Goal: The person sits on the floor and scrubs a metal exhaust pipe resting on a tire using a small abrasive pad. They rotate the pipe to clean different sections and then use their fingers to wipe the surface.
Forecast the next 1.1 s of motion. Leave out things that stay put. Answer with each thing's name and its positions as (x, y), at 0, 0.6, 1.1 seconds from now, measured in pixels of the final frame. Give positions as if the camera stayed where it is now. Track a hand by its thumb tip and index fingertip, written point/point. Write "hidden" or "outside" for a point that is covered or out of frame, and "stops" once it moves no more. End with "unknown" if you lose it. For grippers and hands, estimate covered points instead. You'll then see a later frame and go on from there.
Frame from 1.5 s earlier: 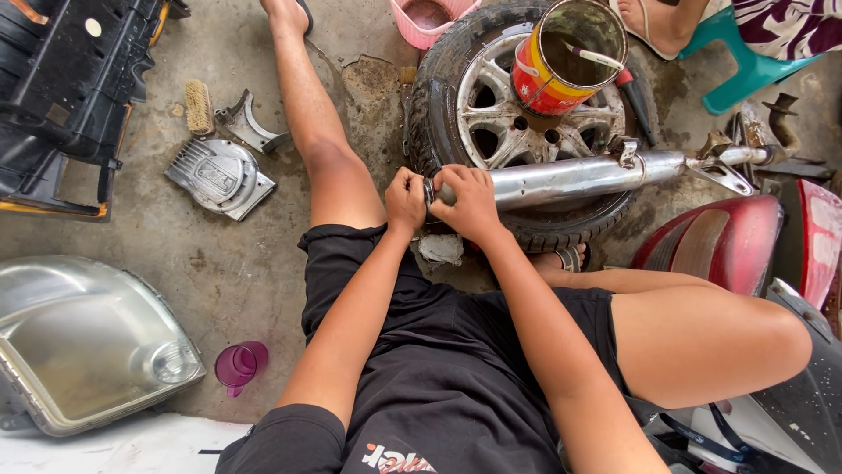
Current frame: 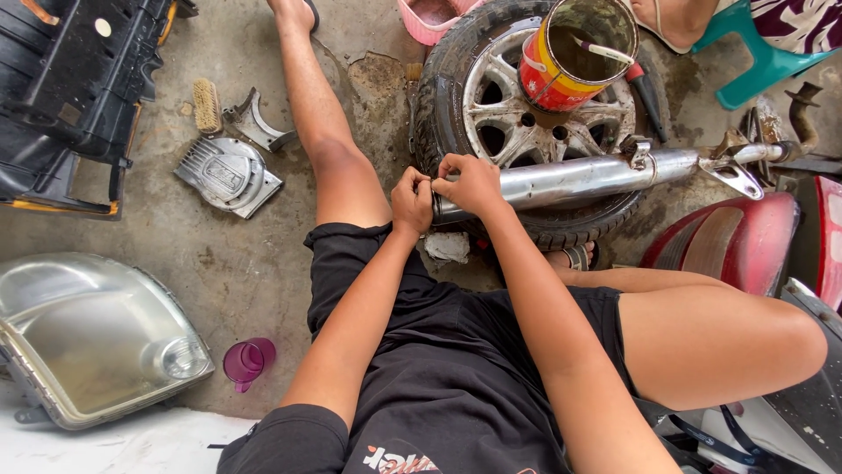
right hand: (436, 183)/(444, 181) (434, 188)/(446, 183) (442, 200)/(441, 193)

